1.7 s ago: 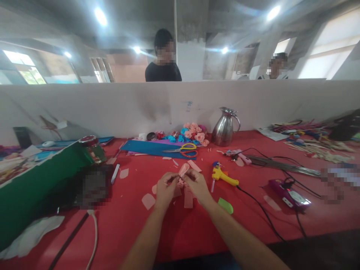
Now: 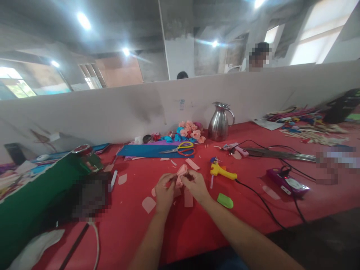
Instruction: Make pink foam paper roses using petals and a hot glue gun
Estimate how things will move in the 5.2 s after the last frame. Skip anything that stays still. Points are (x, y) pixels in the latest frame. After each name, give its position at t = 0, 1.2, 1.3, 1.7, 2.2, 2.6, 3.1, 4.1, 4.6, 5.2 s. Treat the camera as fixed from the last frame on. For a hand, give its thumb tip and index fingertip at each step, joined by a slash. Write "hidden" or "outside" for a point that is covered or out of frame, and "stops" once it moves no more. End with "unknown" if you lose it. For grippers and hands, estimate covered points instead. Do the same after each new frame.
pink foam rosebud on a stem: (182, 171) (180, 169) (182, 170) (184, 171) (178, 169) (179, 170) (181, 171) (179, 170) (177, 173) (174, 166)
right hand: (182, 177)/(181, 180) (180, 177)/(181, 172) (181, 176)/(182, 175) (183, 176)/(184, 178) (184, 178)/(183, 172) (183, 176)/(182, 176) (182, 177)/(182, 178) (179, 178)/(181, 179) (181, 178)/(180, 178) (208, 169)/(203, 164)

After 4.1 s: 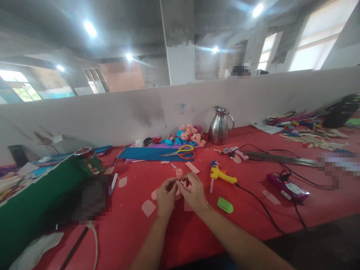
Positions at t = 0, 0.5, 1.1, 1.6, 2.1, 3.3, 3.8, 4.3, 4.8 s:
yellow hot glue gun: (222, 175) (222, 175) (222, 175) (221, 172) (199, 178) (195, 178) (197, 179) (217, 172) (226, 175)
pink foam rosebud on a stem: (179, 173) (177, 177) (174, 169) (177, 170) (178, 172) (179, 173) (179, 173) (177, 171) (173, 168)
right hand: (179, 182)/(181, 182) (181, 181)/(180, 182) (207, 172)/(203, 168) (227, 177)/(224, 168) (197, 186)/(197, 187) (193, 185)/(192, 184) (194, 187)/(192, 183) (218, 177)/(216, 171) (186, 174)/(183, 174)

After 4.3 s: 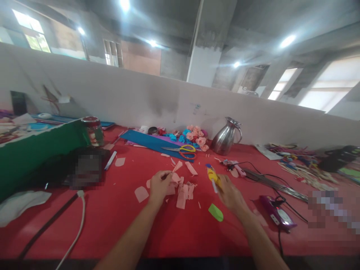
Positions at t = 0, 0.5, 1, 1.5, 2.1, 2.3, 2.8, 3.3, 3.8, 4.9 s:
yellow hot glue gun: (216, 178) (224, 185) stops
right hand: (215, 183)/(214, 178) (188, 172)/(184, 171) (179, 168)/(177, 170) (179, 169)/(178, 171) (177, 170)/(177, 171) (178, 171)/(177, 172) (178, 174)/(178, 173) (179, 173)/(177, 174) (177, 176)/(177, 171) (176, 178)/(175, 181)

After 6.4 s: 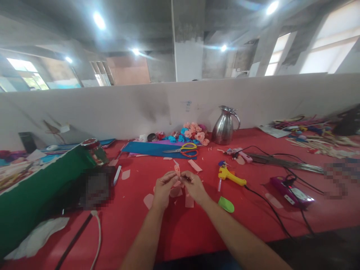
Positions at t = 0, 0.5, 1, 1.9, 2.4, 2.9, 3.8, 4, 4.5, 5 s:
pink foam rosebud on a stem: (177, 170) (176, 170) (171, 169) (145, 166) (159, 169) (162, 167) (163, 168) (163, 165) (167, 169) (167, 170)
left hand: (178, 178)/(178, 174) (179, 179)/(179, 176) (175, 176)/(175, 176) (153, 171)/(151, 170) (162, 174)/(161, 172) (165, 174)/(164, 172) (166, 174)/(164, 174) (165, 173)/(163, 174) (171, 176)/(169, 172) (173, 177)/(170, 172)
right hand: (180, 178)/(178, 180) (179, 178)/(178, 183) (180, 180)/(177, 184) (182, 175)/(179, 172) (183, 155)/(181, 161) unknown

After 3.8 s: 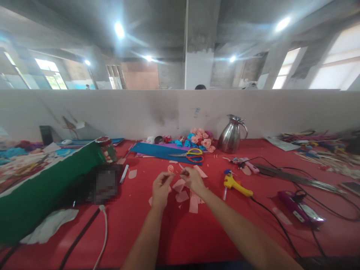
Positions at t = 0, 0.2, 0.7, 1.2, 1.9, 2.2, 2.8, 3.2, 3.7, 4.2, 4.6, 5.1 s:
yellow hot glue gun: (236, 185) (236, 185) (236, 185) (236, 185) (236, 185) (236, 185) (233, 182) (234, 182) (204, 177) (190, 181) stops
pink foam rosebud on a stem: (170, 170) (170, 167) (174, 171) (173, 172) (169, 172) (167, 174) (164, 174) (165, 174) (170, 176) (172, 176) stops
pink foam petal: (179, 184) (179, 184) (181, 185) (178, 184) (178, 178) (180, 178) (180, 177) (179, 177) (176, 181) stops
left hand: (173, 176)/(171, 176) (172, 175)/(170, 176) (177, 178)/(176, 174) (179, 180)/(176, 175) (179, 177)/(178, 176) (180, 178)/(179, 177) (179, 176)/(177, 176) (179, 177)/(177, 177) (173, 180)/(173, 182) (173, 182)/(175, 185) stops
right hand: (182, 175)/(180, 175) (184, 174)/(181, 174) (184, 179)/(181, 178) (186, 182)/(183, 182) (180, 180)/(180, 181) (183, 178)/(182, 180) (238, 189)/(234, 178) (238, 188)/(235, 180) (200, 183)/(200, 189) (186, 188)/(186, 188) (185, 188)/(184, 185) (187, 186)/(187, 187)

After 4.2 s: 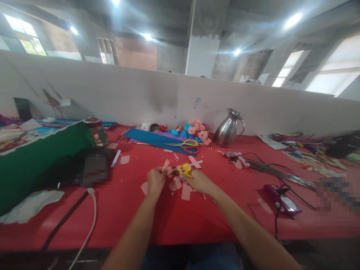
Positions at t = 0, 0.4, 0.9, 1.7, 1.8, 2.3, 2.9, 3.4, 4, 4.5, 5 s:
yellow hot glue gun: (185, 170) (184, 170) (186, 169) (185, 168) (185, 168) (185, 170) (215, 164) (225, 171) stops
pink foam rosebud on a stem: (166, 165) (166, 165) (166, 165) (168, 166) (168, 165) (168, 166) (160, 163) (166, 165) (173, 157) (173, 157) (164, 155)
pink foam petal: (169, 170) (169, 171) (169, 171) (170, 171) (170, 171) (170, 171) (172, 168) (180, 169) (189, 158) (186, 158) (181, 157)
left hand: (166, 171)/(168, 174) (166, 171)/(168, 174) (166, 172)/(168, 173) (167, 172)/(169, 174) (166, 173)/(169, 175) (166, 173)/(170, 175) (170, 167)/(171, 165) (178, 171)/(177, 170) (173, 164)/(176, 166) (173, 165)/(171, 167) (172, 164)/(169, 166)
right hand: (180, 176)/(180, 177) (179, 177)/(178, 174) (181, 175)/(181, 176) (180, 174)/(183, 177) (180, 173)/(184, 177) (180, 175)/(183, 174) (215, 169)/(217, 164) (178, 170)/(177, 169) (192, 154)/(189, 157) (189, 155)/(186, 157) (184, 154)/(180, 157)

